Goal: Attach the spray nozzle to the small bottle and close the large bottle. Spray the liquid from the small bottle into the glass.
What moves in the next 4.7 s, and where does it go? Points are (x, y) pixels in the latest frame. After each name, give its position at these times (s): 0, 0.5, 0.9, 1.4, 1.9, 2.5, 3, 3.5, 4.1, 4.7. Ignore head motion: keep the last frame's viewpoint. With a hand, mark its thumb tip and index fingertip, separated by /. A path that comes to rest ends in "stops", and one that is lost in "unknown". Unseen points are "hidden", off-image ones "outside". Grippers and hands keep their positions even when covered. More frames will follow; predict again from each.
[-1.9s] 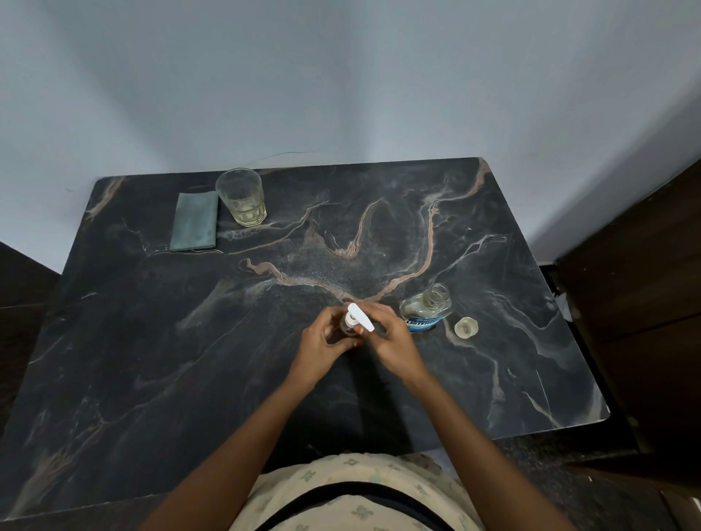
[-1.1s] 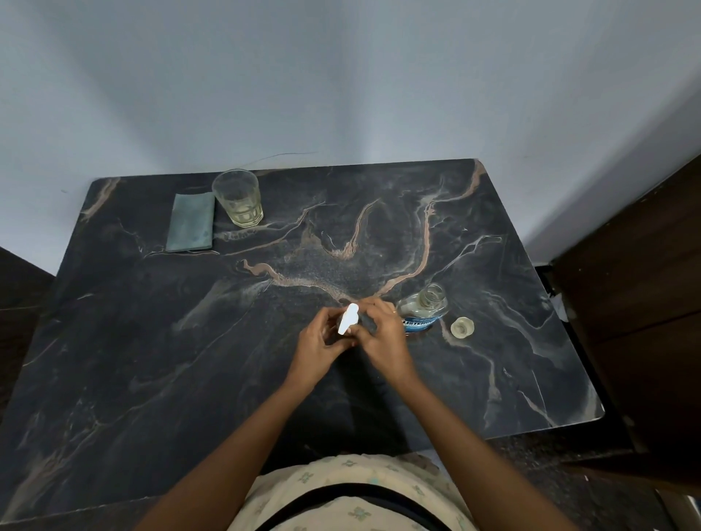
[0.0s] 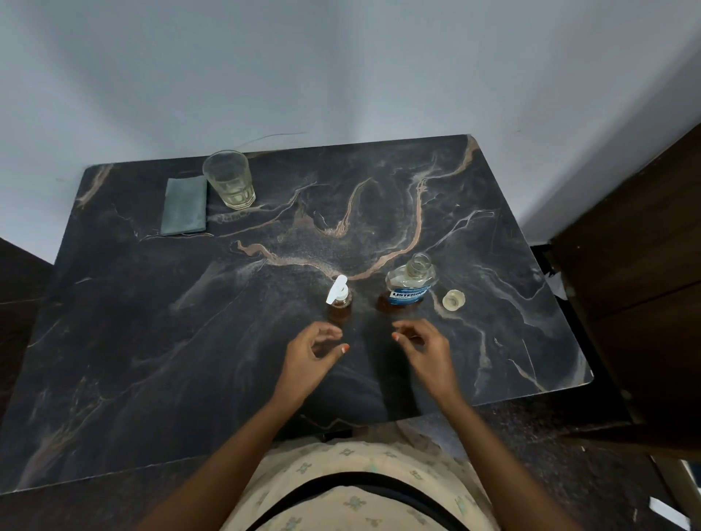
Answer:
translucent bottle cap: (453, 300) (455, 299) (454, 302) (448, 271) (433, 259) (422, 262) stops
left hand: (346, 348)/(342, 335) (401, 310)/(387, 271) (411, 293)/(404, 260) (413, 291)/(406, 259) (414, 290)/(405, 261) (414, 290)/(403, 264) (413, 290)/(402, 264) (413, 290)/(403, 263) (415, 290)/(403, 265) (394, 267)/(384, 231)
right hand: (395, 335)/(391, 325) (448, 309)/(456, 291) (449, 311)/(455, 293) (440, 282)/(441, 259) (435, 265)/(424, 235) (421, 269)/(416, 248) (429, 269)/(404, 249) (421, 270)/(403, 244) (417, 274)/(410, 250) (404, 240)/(405, 228)

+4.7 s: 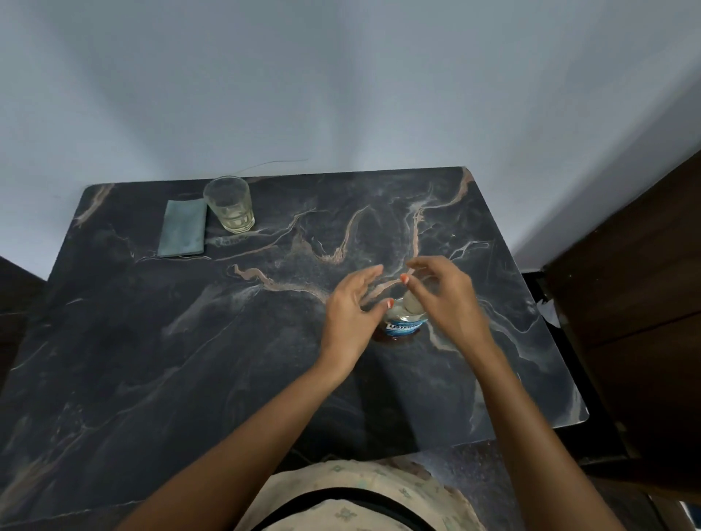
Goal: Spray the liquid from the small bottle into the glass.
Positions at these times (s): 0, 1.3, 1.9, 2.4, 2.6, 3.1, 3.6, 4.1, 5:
clear drinking glass: hidden (225, 192) (230, 209) (242, 301) (243, 334) (263, 348) (265, 343) stops
left hand: (391, 301)/(382, 265) (240, 219)/(219, 192) (247, 243)/(226, 203) (260, 336)/(232, 282) (259, 373)/(232, 316) (274, 389)/(257, 333) (282, 383)/(258, 320) (284, 378)/(260, 318) (284, 376)/(260, 321)
right hand: (402, 275)/(403, 262) (235, 220)/(242, 183) (241, 240)/(248, 197) (246, 330)/(257, 269) (247, 365)/(257, 304) (264, 377)/(277, 325) (271, 369)/(289, 318) (340, 365)/(344, 338) (316, 349)/(322, 316)

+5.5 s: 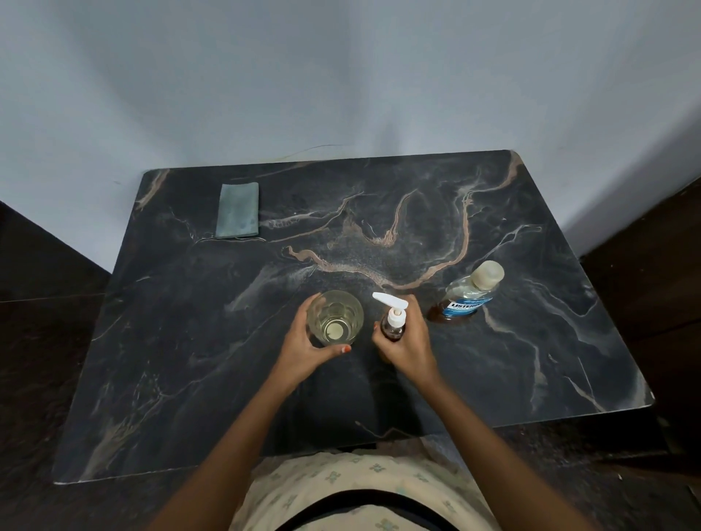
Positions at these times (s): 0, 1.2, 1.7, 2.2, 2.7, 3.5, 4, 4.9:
white pump spray nozzle: (392, 305) (366, 321) stops
small bottle of amber liquid: (392, 330) (380, 346) stops
right hand: (376, 326)/(383, 305) (365, 343)/(362, 303) (367, 343)/(364, 306) (370, 345)/(365, 311) stops

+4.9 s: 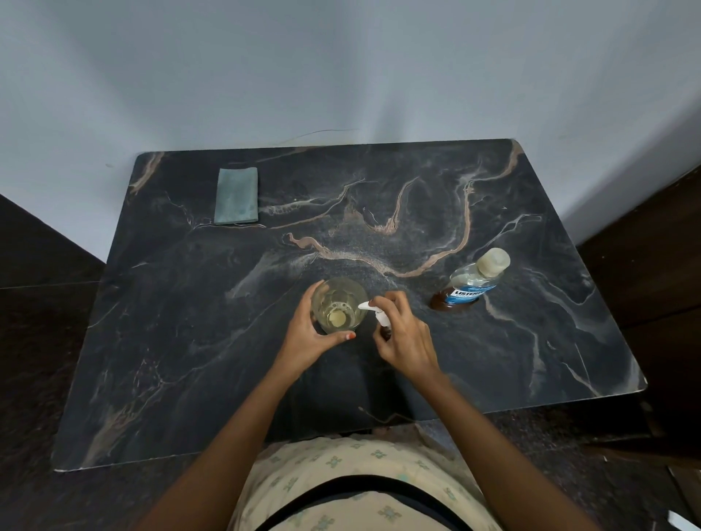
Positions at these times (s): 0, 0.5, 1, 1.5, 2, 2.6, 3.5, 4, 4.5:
white pump spray nozzle: (375, 311) (373, 311) (392, 283) (400, 281) (406, 294) (406, 290) (361, 163) (348, 141) (349, 143)
small bottle of amber liquid: (386, 332) (384, 330) (394, 305) (396, 303) (400, 311) (402, 309) (358, 193) (347, 173) (348, 175)
clear drinking glass: (340, 305) (339, 306) (339, 306) (340, 305) (340, 306) (336, 303) (300, 188) (286, 169) (287, 169)
left hand: (354, 337)/(326, 284) (354, 336)/(326, 283) (352, 337)/(326, 284) (352, 337)/(326, 283) (356, 342)/(326, 288) (359, 328)/(322, 290) (322, 210)/(286, 185) (307, 188)/(271, 167) (309, 189)/(271, 168)
right hand: (376, 331)/(369, 302) (374, 330)/(366, 299) (376, 303)/(382, 281) (378, 309)/(386, 277) (383, 324)/(388, 293) (381, 317)/(400, 299) (357, 208)/(360, 183) (347, 189)/(349, 162) (346, 191)/(352, 165)

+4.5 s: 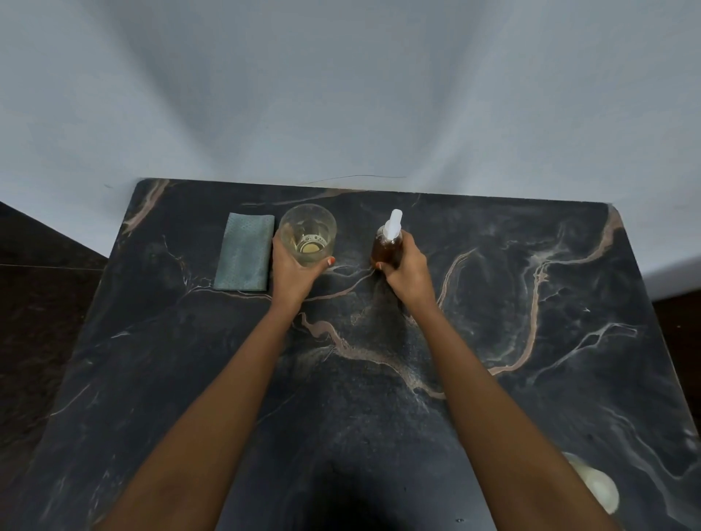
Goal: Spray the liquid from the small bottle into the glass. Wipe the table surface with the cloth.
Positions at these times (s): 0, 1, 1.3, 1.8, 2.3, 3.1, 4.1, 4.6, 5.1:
large Listerine bottle: (572, 464) (572, 464) (572, 464) (535, 471) (514, 410) (476, 251) (470, 247) stops
translucent bottle cap: (599, 489) (599, 489) (599, 489) (587, 482) (563, 410) (502, 224) (499, 217) stops
left hand: (333, 260)/(289, 224) (393, 425)/(373, 371) (439, 477)/(426, 420) (503, 477)/(501, 426) (489, 411)/(492, 377) (459, 254)/(453, 226) (434, 297)/(429, 273) (312, 306)/(311, 292) (229, 270)/(221, 256)
right hand: (380, 266)/(392, 231) (414, 421)/(418, 394) (461, 488)/(468, 466) (526, 473)/(560, 433) (509, 415)/(531, 379) (477, 258)/(495, 229) (462, 297)/(476, 274) (356, 318)/(362, 301) (252, 280)/(261, 260)

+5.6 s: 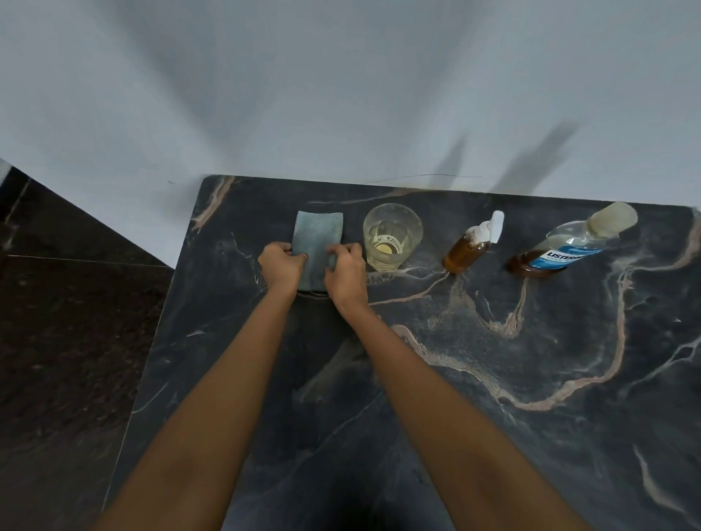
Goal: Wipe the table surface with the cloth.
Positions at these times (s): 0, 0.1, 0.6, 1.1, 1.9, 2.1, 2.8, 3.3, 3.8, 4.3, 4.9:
folded grey-green cloth: (317, 249) (315, 249) (324, 311) (409, 420) (505, 526) (504, 515) (588, 515) (473, 521) (557, 524) outside (565, 454)
left hand: (305, 255)/(299, 252) (306, 259)/(306, 258) (313, 315)/(307, 310) (397, 431)/(390, 424) (448, 512)/(453, 502) (408, 482)/(401, 446) (408, 474)/(396, 432) (404, 473)/(397, 433) (403, 472)/(396, 432) (402, 472)/(397, 432) (409, 481)/(397, 432)
right hand: (333, 269)/(330, 250) (333, 270)/(327, 250) (340, 329)/(338, 307) (427, 445)/(426, 421) outside/(527, 510) outside/(505, 493) (574, 520)/(592, 486) outside/(468, 517) outside/(558, 497) outside (556, 458)/(574, 427)

